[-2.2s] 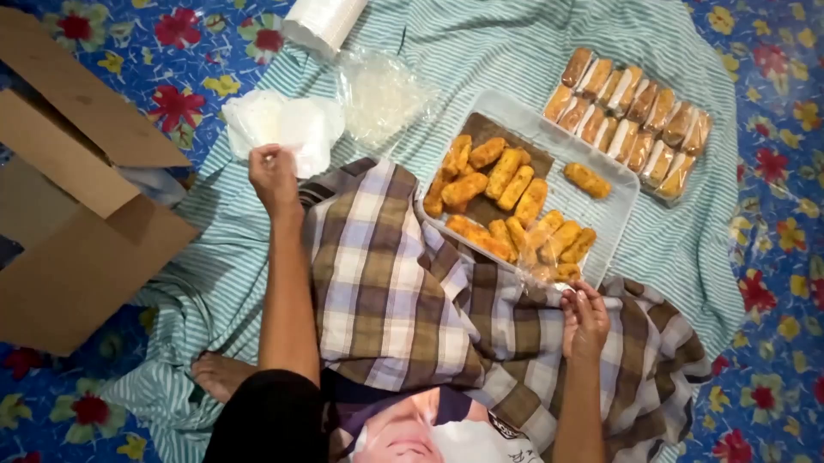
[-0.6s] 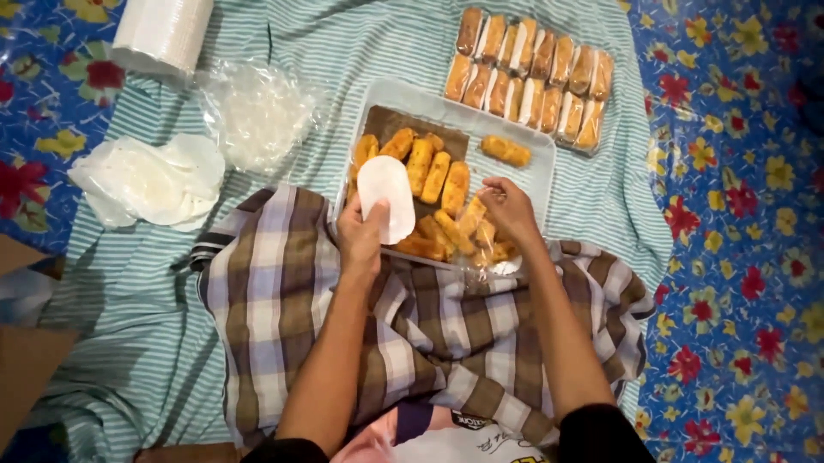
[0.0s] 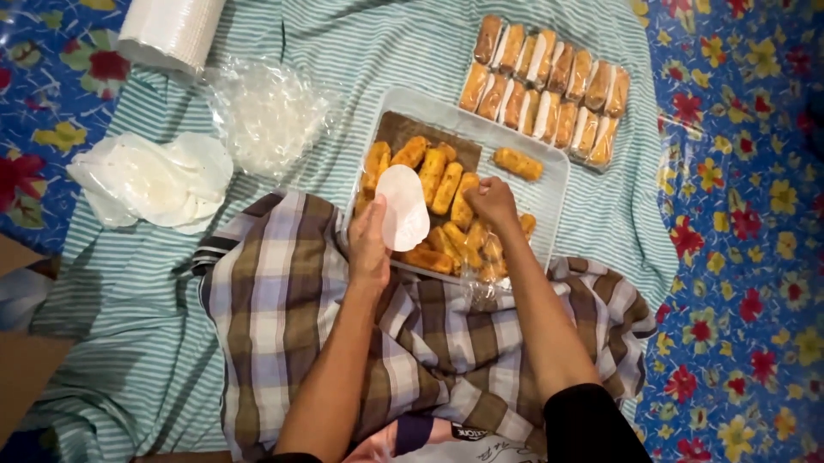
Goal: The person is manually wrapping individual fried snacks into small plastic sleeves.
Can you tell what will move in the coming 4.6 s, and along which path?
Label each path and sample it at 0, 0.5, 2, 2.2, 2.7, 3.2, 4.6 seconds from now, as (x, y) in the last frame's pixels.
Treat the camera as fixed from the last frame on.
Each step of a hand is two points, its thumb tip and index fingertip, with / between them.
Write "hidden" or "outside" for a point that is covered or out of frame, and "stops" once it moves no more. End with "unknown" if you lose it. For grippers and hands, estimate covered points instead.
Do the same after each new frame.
white oval paper liner: (402, 207) (402, 208) (429, 223) (428, 221) (436, 234) (439, 232) (457, 255)
golden fried snack roll: (463, 201) (461, 201) (455, 211) (438, 226) (433, 234) (437, 233) (460, 252)
small clear plastic sleeve: (484, 270) (482, 274) (467, 304) (466, 305) (463, 302) (463, 296) (476, 306)
left hand: (380, 197)/(389, 193) (379, 199)/(388, 194) (407, 209)/(419, 203) (406, 210)/(427, 206) (417, 222)/(431, 210) (429, 231)/(434, 216) (447, 282)/(454, 239)
right hand: (466, 196)/(477, 188) (459, 192)/(476, 183) (460, 207)/(474, 171) (444, 221)/(457, 185) (440, 223)/(454, 190) (467, 209)/(468, 201) (474, 242)/(470, 233)

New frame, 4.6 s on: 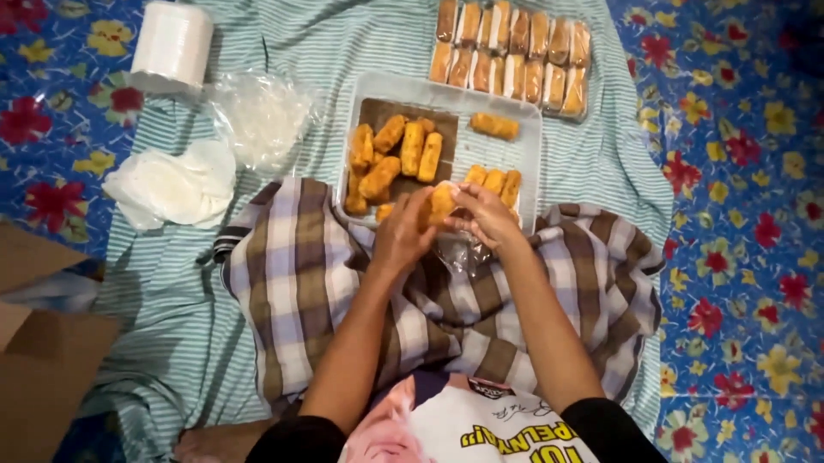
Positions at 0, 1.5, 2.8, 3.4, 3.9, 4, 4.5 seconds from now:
white oval paper liner: (440, 206) (489, 187) stops
golden fried snack roll: (442, 202) (490, 183) stops
small clear plastic sleeve: (466, 251) (544, 222) (554, 204) (517, 209) (507, 219) (507, 220) (501, 217)
left hand: (435, 231)/(432, 188) (483, 203)/(487, 178) (480, 200)/(484, 191) (472, 225)/(469, 212) stops
right hand: (452, 190)/(450, 186) (567, 224)/(564, 218) (570, 211)/(565, 209) (545, 212)/(532, 208) (506, 218)/(508, 204) stops

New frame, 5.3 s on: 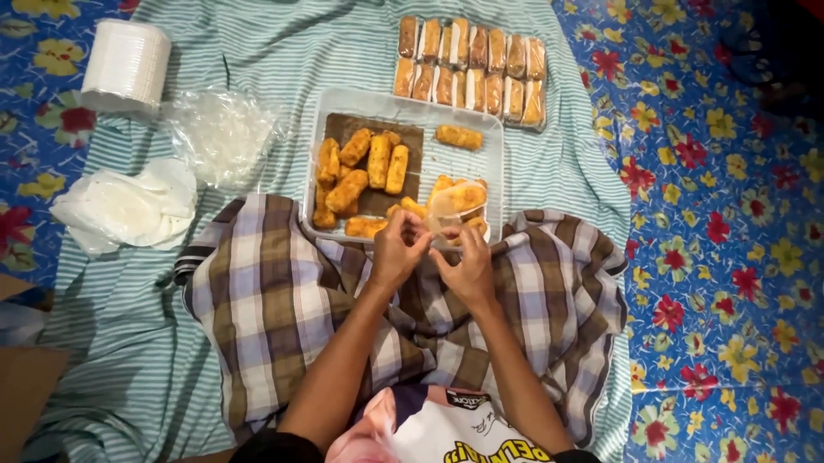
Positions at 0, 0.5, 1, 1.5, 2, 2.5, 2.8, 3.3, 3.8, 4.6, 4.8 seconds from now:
small clear plastic sleeve: (444, 224) (445, 226) (447, 224) (449, 221) (444, 212) (448, 217) (479, 223) (493, 220) (493, 221) (514, 227) (526, 229)
left hand: (432, 233)/(417, 221) (436, 243)/(426, 226) (436, 247)/(444, 216) (438, 235)/(439, 245) (427, 237)/(438, 234) (430, 227)/(436, 211) (438, 240)/(449, 224) (445, 243)/(455, 222) (458, 251)/(466, 224) (460, 223)/(467, 207) (463, 219)/(458, 186)
right hand: (430, 252)/(443, 234) (435, 256)/(438, 240) (440, 244)/(446, 234) (451, 232)/(453, 220) (445, 225)/(446, 213) (458, 243)/(439, 245) (507, 214)/(505, 195) (537, 219)/(515, 197) (500, 216)/(490, 204) (528, 219)/(521, 210) (544, 224)/(536, 215)

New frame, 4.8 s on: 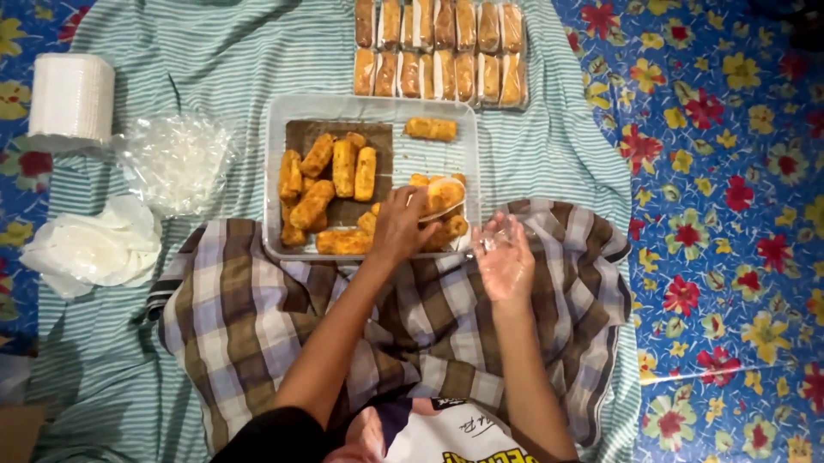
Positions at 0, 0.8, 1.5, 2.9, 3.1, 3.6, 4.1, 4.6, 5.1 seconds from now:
white oval paper liner: (438, 198) (442, 198) (438, 237) (439, 253) (437, 255) (448, 250) (439, 243) (430, 235) (433, 243)
golden fried snack roll: (439, 195) (441, 197) (434, 238) (437, 252) (436, 254) (447, 248) (439, 242) (430, 237) (431, 243)
small clear plastic sleeve: (502, 233) (513, 227) (516, 222) (476, 229) (475, 230) (478, 227) (448, 235) (438, 234) (434, 243)
left hand: (436, 226)/(426, 192) (444, 216)/(427, 199) (427, 268)/(421, 232) (440, 273)/(427, 241) (437, 281)/(422, 243) (422, 285)/(415, 259) (412, 288)/(402, 268) (398, 289)/(385, 264) (396, 298)/(384, 277)
right hand: (521, 226)/(512, 217) (539, 219)/(526, 206) (537, 210)/(520, 198) (459, 229)/(460, 207) (460, 228)/(461, 208) (458, 229)/(459, 205) (430, 244)/(424, 220) (424, 245)/(416, 221) (472, 214)/(444, 187)

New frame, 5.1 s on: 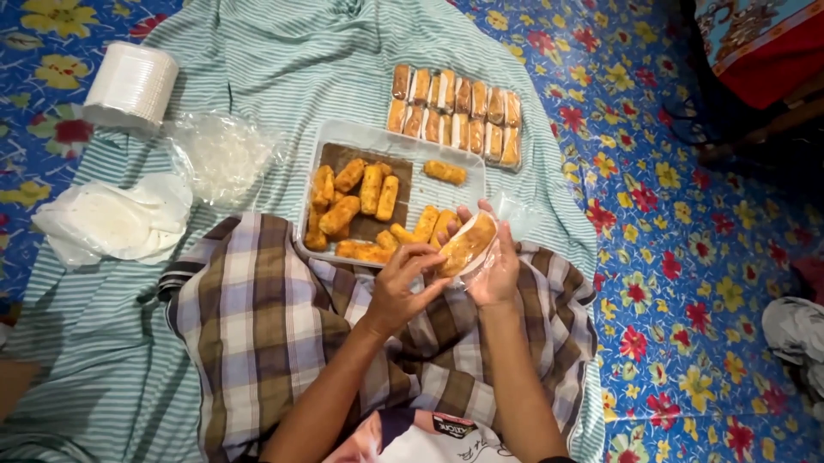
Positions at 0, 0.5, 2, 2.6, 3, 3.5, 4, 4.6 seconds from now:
white oval paper liner: (467, 246) (466, 251) (458, 239) (442, 274) (435, 287) (429, 270) (431, 277) (429, 282)
golden fried snack roll: (466, 246) (465, 249) (461, 239) (439, 274) (430, 293) (428, 277) (428, 284) (428, 290)
small clear plastic sleeve: (479, 239) (474, 242) (456, 255) (440, 275) (438, 295) (430, 275) (431, 281) (430, 286)
left hand: (448, 277)/(445, 255) (443, 271)/(439, 254) (438, 267)/(433, 259) (425, 256)/(417, 236) (427, 268)/(428, 269) (409, 252)/(408, 254) (410, 252)/(402, 261) (404, 258)/(393, 263)
right hand: (505, 223)/(483, 202) (481, 230)/(469, 210) (441, 253)/(437, 235) (438, 299)/(428, 295) (431, 311)/(422, 301) (448, 279)/(446, 265) (448, 274)/(458, 285) (444, 283)/(459, 294)

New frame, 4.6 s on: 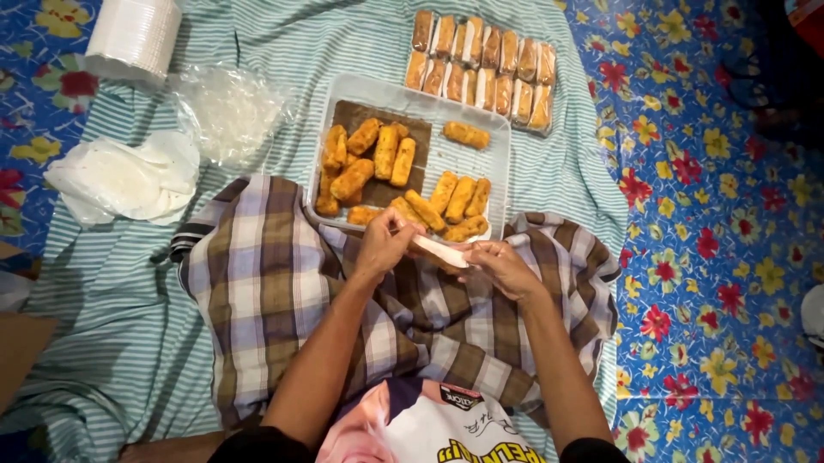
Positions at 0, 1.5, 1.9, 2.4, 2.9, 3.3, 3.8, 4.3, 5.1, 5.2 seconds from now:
white oval paper liner: (442, 252) (447, 235) (447, 238) (446, 253) (450, 225) (494, 193) (489, 203) (513, 206) (503, 203) (502, 203)
golden fried snack roll: (440, 260) (441, 239) (440, 242) (449, 253) (457, 232) (498, 201) (492, 211) (512, 214) (502, 210) (503, 209)
small clear plastic sleeve: (443, 256) (447, 241) (443, 242) (449, 254) (454, 235) (487, 209) (482, 216) (502, 218) (494, 213) (493, 213)
left hand: (417, 225)/(405, 230) (441, 250)/(438, 222) (432, 255)/(432, 224) (450, 261)/(453, 231) (441, 225)/(431, 191) (452, 233)/(450, 209) (450, 230)/(449, 222) (445, 241)/(456, 231) (439, 250)/(468, 227) (438, 248)/(465, 225)
right hand: (457, 254)/(473, 266) (479, 237)/(485, 261) (516, 250)/(508, 246) (453, 270)/(448, 233) (449, 244)/(444, 230) (493, 199)/(485, 193) (486, 209)/(481, 200) (507, 209)/(503, 197) (500, 208)/(500, 194) (499, 207)/(500, 194)

